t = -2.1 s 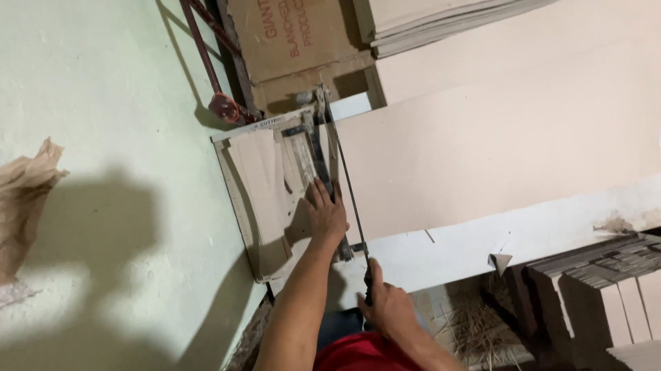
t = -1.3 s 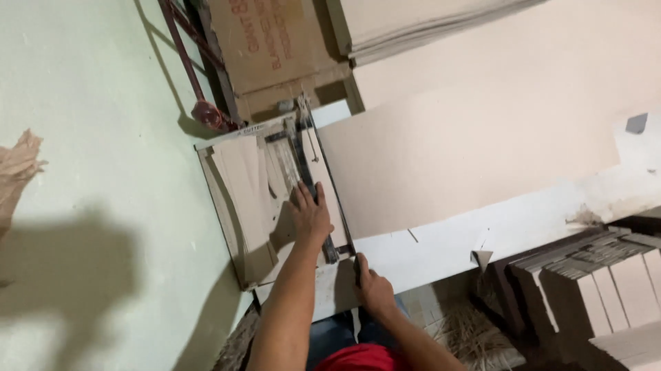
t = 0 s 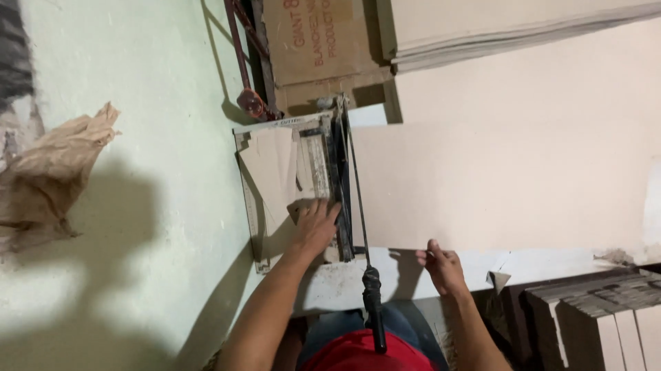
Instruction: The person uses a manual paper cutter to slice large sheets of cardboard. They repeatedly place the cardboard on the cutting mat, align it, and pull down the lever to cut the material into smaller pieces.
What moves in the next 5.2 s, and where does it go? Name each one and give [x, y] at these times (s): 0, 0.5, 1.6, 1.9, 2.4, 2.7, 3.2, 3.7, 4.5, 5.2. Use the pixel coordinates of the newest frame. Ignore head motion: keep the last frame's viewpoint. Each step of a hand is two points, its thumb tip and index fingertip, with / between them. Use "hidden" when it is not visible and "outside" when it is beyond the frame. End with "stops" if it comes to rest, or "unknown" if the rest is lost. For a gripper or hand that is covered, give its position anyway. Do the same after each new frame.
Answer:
large cardboard sheet: [501, 185] [485, 172] [486, 164] [486, 164] [498, 170] [489, 184] [483, 167] [483, 167] [486, 170] [477, 173]
paper cutter lever with black handle: [366, 242] [366, 242] [365, 214] [364, 235] [367, 242] [367, 242] [367, 242] [362, 210] [369, 242] [369, 242]
cut cardboard strip: hidden hidden [351, 184] [350, 185] [276, 178] [275, 185] [277, 182] [277, 182] hidden hidden
cut cardboard strip: hidden hidden hidden hidden hidden hidden hidden [350, 178] [281, 179] [280, 184]
left hand: [333, 226]/[338, 207] [353, 224]/[344, 185] [350, 227]/[343, 182] [364, 230]/[359, 232] [302, 237]/[295, 211] [286, 212]/[261, 179] [354, 226]/[341, 185] [350, 228]/[342, 181] [289, 250]/[293, 238] [354, 229]/[343, 191]
right hand: [435, 241]/[437, 252] [424, 235]/[416, 245] [365, 286]/[376, 257] [369, 289]/[381, 256] [444, 223]/[443, 235] [429, 248]/[427, 258] [406, 232]/[403, 247] [368, 290]/[375, 257] [452, 229]/[454, 235] [414, 232]/[409, 245]

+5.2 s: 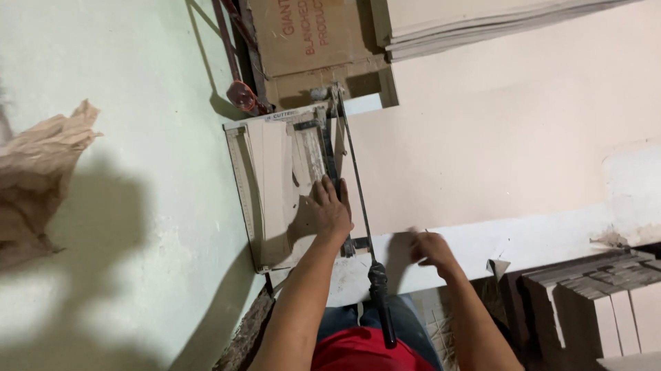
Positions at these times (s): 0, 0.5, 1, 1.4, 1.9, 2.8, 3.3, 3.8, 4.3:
large cardboard sheet: [473, 165] [473, 165] [473, 165] [481, 169] [458, 161] [464, 158] [464, 158] [467, 178] [450, 159]
paper cutter lever with black handle: [369, 235] [359, 200] [369, 237] [369, 237] [369, 237] [358, 203] [368, 234] stops
cut cardboard strip: hidden [348, 173] [336, 189] [279, 179] [275, 180] [275, 180] [275, 180] hidden hidden
cut cardboard strip: hidden hidden hidden hidden hidden [346, 171] [342, 181] [277, 179] [276, 177]
left hand: [353, 224]/[340, 186] [349, 225]/[341, 180] [344, 247]/[347, 249] [299, 243]/[306, 234] [357, 222]/[343, 184] [354, 223]/[342, 177] [360, 242]/[357, 248] [287, 244]/[293, 242] [358, 223]/[341, 180]
right hand: [414, 225]/[410, 238] [376, 282]/[376, 251] [415, 242]/[417, 244] [448, 224]/[450, 235] [422, 222]/[417, 230] [366, 277]/[377, 255] [405, 248]/[408, 249] [447, 235]/[444, 240] [418, 221]/[412, 237]

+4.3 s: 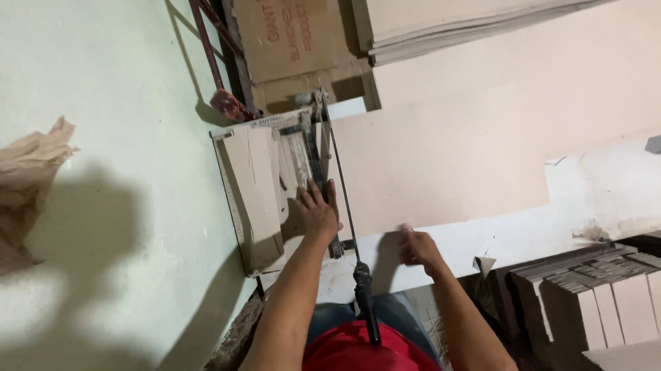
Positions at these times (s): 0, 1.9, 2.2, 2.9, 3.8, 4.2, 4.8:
large cardboard sheet: [434, 163] hidden [560, 257] [500, 167] [431, 180] [432, 158] [427, 158]
left hand: [345, 227]/[328, 185] [267, 222]/[242, 197] [283, 233]/[248, 210] [312, 328]/[286, 303] [332, 264]/[328, 243] [343, 217]/[332, 181] [336, 218]/[328, 175]

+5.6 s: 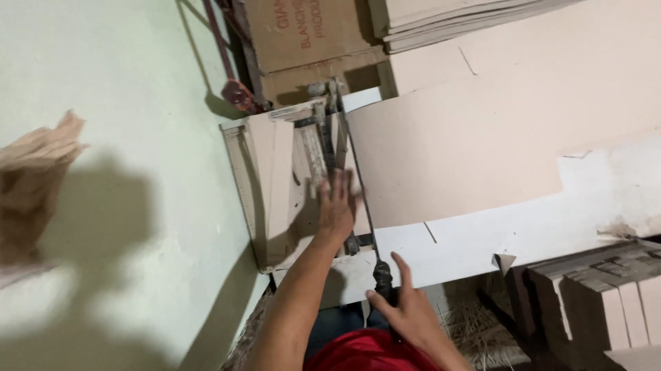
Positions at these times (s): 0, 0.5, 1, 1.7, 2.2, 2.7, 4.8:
large cardboard sheet: [454, 149] [468, 154] [455, 163] [448, 158] stops
paper cutter lever with black handle: [372, 229] [374, 235] [374, 235] [374, 235] [362, 202] [373, 234] [373, 234]
cut cardboard strip: [351, 170] [283, 173] [278, 179] [277, 177] [277, 177] hidden hidden
cut cardboard strip: hidden hidden hidden hidden [350, 172] [309, 181] [275, 181]
left hand: [351, 216]/[357, 194] [305, 241]/[305, 227] [282, 200]/[262, 168] [353, 218]/[342, 176] [356, 218]/[345, 171] [330, 251]/[336, 251] [350, 247]/[353, 249]
right hand: [371, 291]/[391, 252] [442, 210]/[445, 220] [423, 224]/[418, 233] [403, 239]/[403, 238] [377, 280]/[383, 249] [427, 234]/[425, 242] [415, 249]/[410, 248]

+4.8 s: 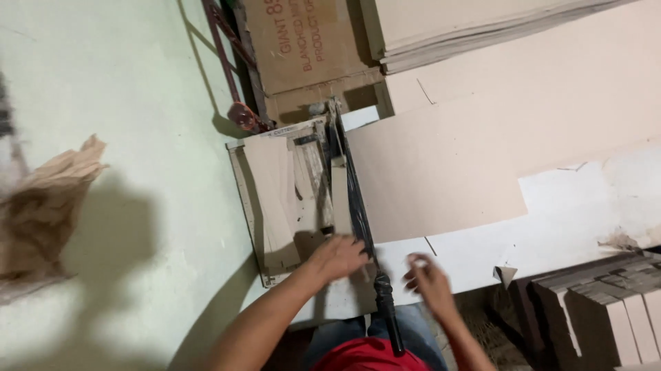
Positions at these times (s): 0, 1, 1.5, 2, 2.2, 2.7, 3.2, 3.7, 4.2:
large cardboard sheet: [434, 170] [434, 170] [434, 170] [434, 170] [433, 175] [417, 180] [411, 178] stops
paper cutter lever with black handle: [372, 247] [372, 247] [364, 212] [373, 249] [373, 249] [373, 249] [370, 237] [363, 214] [373, 246]
cut cardboard strip: [341, 199] [279, 194] [279, 194] [279, 194] hidden hidden hidden hidden hidden
cut cardboard strip: hidden hidden [352, 186] [327, 202] [281, 194] [277, 195] [277, 195] [277, 195] hidden
cut cardboard strip: hidden hidden hidden hidden hidden hidden hidden [350, 192] [339, 205]
left hand: [350, 259]/[353, 260] [356, 236]/[345, 194] [356, 238]/[344, 190] [345, 268]/[345, 267] [300, 257]/[304, 254] [360, 234]/[347, 196] [354, 236]/[340, 197] [358, 237]/[345, 191] [349, 254]/[349, 265]
right hand: [412, 259]/[408, 259] [400, 247]/[401, 255] [378, 290]/[382, 260] [421, 250]/[416, 260] [441, 225]/[443, 234] [420, 234]/[416, 242] [365, 307]/[385, 263] [383, 294]/[386, 262] [417, 257]/[418, 257]

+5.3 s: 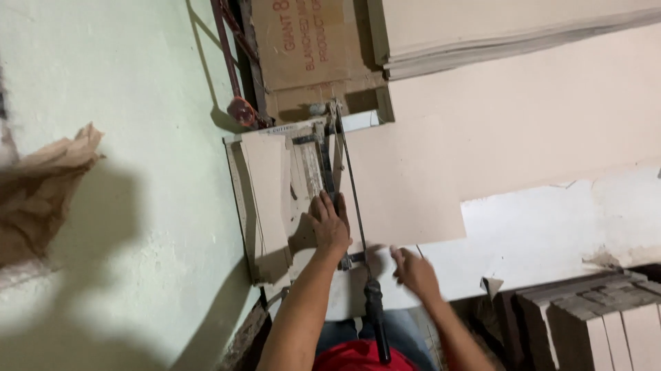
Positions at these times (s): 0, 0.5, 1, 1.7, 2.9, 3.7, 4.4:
large cardboard sheet: [398, 185] [398, 185] [398, 185] [391, 189] [394, 181] [399, 201] [379, 195]
paper cutter lever with black handle: [365, 250] [358, 214] [365, 253] stops
cut cardboard strip: hidden [344, 188] [320, 197] [267, 196] [267, 196] hidden hidden
cut cardboard strip: hidden hidden hidden hidden [331, 206] [273, 192] [272, 194]
left hand: [351, 242]/[334, 205] [349, 242]/[340, 193] [335, 270]/[332, 270] [355, 242]/[344, 200] [348, 269]/[343, 278] [318, 246]/[319, 236] [343, 240]/[339, 196]
right hand: [391, 254]/[393, 260] [365, 295]/[375, 265] [412, 256]/[412, 260] [405, 239]/[401, 246] [371, 257]/[369, 240] [417, 247]/[419, 257] [377, 263]/[385, 269]

